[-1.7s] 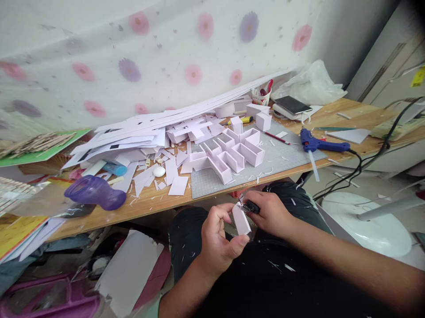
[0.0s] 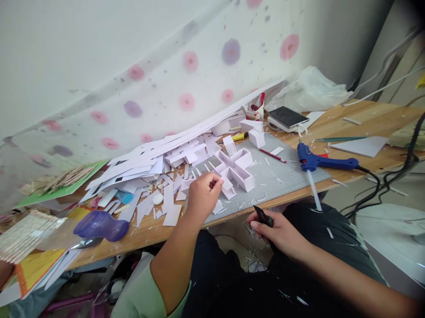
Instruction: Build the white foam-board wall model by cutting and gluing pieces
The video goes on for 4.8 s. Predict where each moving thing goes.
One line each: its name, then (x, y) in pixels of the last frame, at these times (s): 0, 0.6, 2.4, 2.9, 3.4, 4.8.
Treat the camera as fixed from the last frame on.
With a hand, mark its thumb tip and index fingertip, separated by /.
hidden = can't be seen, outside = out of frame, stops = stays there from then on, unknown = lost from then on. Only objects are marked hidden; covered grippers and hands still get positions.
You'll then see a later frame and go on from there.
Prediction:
small white foam-board strip: (224, 184) (224, 185) (222, 191) (196, 186) (208, 226) (196, 231)
black utility knife: (263, 218) (260, 220) (260, 170) stops
blue hot glue gun: (320, 161) (320, 161) (304, 155) (318, 156) (272, 225) (264, 231)
left hand: (220, 181)/(221, 185) (221, 183)/(221, 187) (221, 191)/(222, 195) (199, 193)/(199, 197) (199, 230)/(201, 230) (187, 237)/(189, 237)
right hand: (248, 222)/(250, 224) (245, 225)/(247, 227) (303, 155)/(296, 143) (319, 166)/(317, 156) (254, 247)/(255, 233) (246, 251)/(247, 237)

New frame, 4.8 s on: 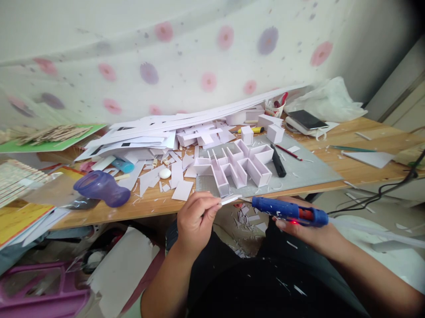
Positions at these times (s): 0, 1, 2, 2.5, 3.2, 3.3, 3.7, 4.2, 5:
small white foam-board strip: (228, 200) (225, 201) (226, 193) (228, 193) (227, 194) (227, 194) (227, 195) (230, 200) (237, 175)
blue hot glue gun: (290, 210) (293, 212) (290, 212) (278, 219) (280, 218) (282, 217) (288, 214) (343, 168) (334, 159)
left hand: (216, 205)/(222, 203) (216, 202)/(212, 204) (223, 201)/(217, 208) (224, 200)/(219, 210) (224, 202)/(219, 211) (224, 202)/(219, 211) (225, 203)/(219, 211) (221, 203)/(218, 207) (227, 174)/(227, 175)
right hand: (276, 224)/(274, 213) (277, 225)/(276, 220) (272, 220)/(275, 222) (265, 224)/(269, 226) (266, 221)/(269, 222) (266, 220)/(268, 221) (270, 217)/(278, 222) (321, 174)/(317, 175) (328, 172)/(323, 163)

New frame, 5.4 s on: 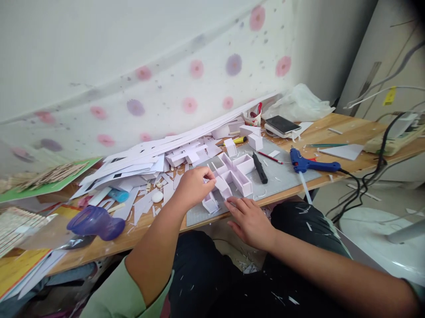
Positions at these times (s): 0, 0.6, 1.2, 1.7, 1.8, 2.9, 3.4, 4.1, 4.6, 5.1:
small white foam-board strip: (221, 184) (222, 185) (222, 186) (223, 188) (223, 188) (225, 190) (226, 190) (226, 191) (216, 187) (216, 190)
left hand: (213, 180)/(214, 183) (215, 180)/(217, 182) (217, 182)/(218, 185) (218, 184)/(221, 189) (218, 185)/(221, 189) (220, 187)/(223, 191) (220, 188)/(224, 192) (219, 186)/(224, 190) (209, 190)/(215, 186) (212, 195)/(217, 190)
right hand: (231, 221)/(224, 205) (229, 217)/(224, 199) (233, 218)/(226, 206) (233, 218)/(227, 208) (233, 218)/(227, 208) (234, 219)/(227, 208) (233, 219)/(227, 209) (233, 220)/(227, 210) (224, 187)/(222, 188) (223, 186)/(222, 189)

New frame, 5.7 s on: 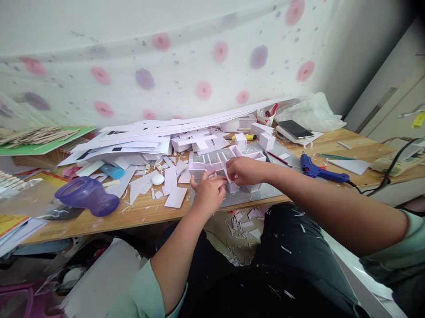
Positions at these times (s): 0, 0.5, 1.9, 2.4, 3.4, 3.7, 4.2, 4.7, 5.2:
left hand: (222, 186)/(229, 186) (222, 186)/(230, 186) (222, 186)/(229, 185) (222, 185)/(229, 185) (233, 209)/(228, 186) (235, 208)/(233, 190) (252, 206)/(246, 211) (242, 205)/(249, 216) (247, 211)/(244, 221)
right hand: (237, 179)/(233, 184) (235, 178)/(231, 179) (238, 175)/(242, 177) (255, 170)/(251, 174) (246, 207)/(244, 182) (248, 195)/(248, 196) (247, 202)/(235, 200) (250, 203)/(237, 203) (247, 209)/(235, 205)

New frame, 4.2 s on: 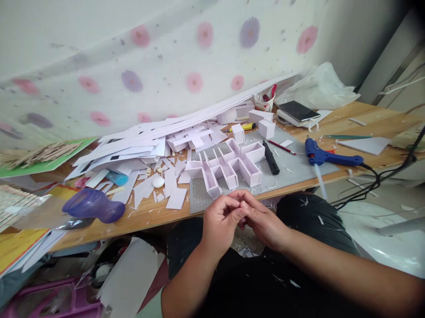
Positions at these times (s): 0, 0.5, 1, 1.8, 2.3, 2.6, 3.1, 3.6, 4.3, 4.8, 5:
left hand: (247, 206)/(241, 212) (234, 208)/(244, 217) (240, 214)/(239, 223) (237, 205)/(225, 181) (236, 207)/(226, 180) (235, 208)/(226, 181) (236, 204)/(226, 182) (234, 208)/(227, 181) (235, 207)/(227, 181) (235, 210)/(229, 181) (234, 211)/(228, 180)
right hand: (241, 202)/(231, 200) (242, 205)/(231, 204) (240, 211)/(229, 207) (234, 176)/(231, 178) (235, 176)/(232, 180) (236, 177)/(229, 173) (240, 203)/(237, 178) (239, 198)/(235, 176) (239, 200)/(237, 173) (244, 195)/(227, 181) (246, 194)/(230, 178)

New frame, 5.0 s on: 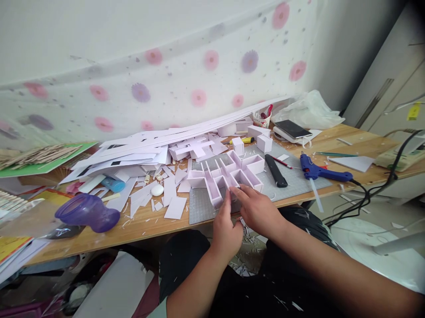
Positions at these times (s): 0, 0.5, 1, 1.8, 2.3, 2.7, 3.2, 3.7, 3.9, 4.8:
left hand: (235, 222)/(230, 190) (236, 222)/(229, 190) (236, 221)/(229, 191) (236, 220)/(230, 191) (251, 224)/(250, 223) (241, 216)/(241, 227) (239, 211)/(241, 223) (221, 210)/(225, 215) (218, 212)/(223, 213) (216, 211)/(220, 215)
right hand: (247, 204)/(231, 188) (248, 201)/(238, 190) (244, 203)/(238, 183) (246, 211)/(240, 206) (245, 224)/(247, 227) (256, 238)/(238, 220) (253, 222)/(238, 211) (234, 188)/(230, 188) (231, 188)/(231, 189) (262, 170)/(266, 172)

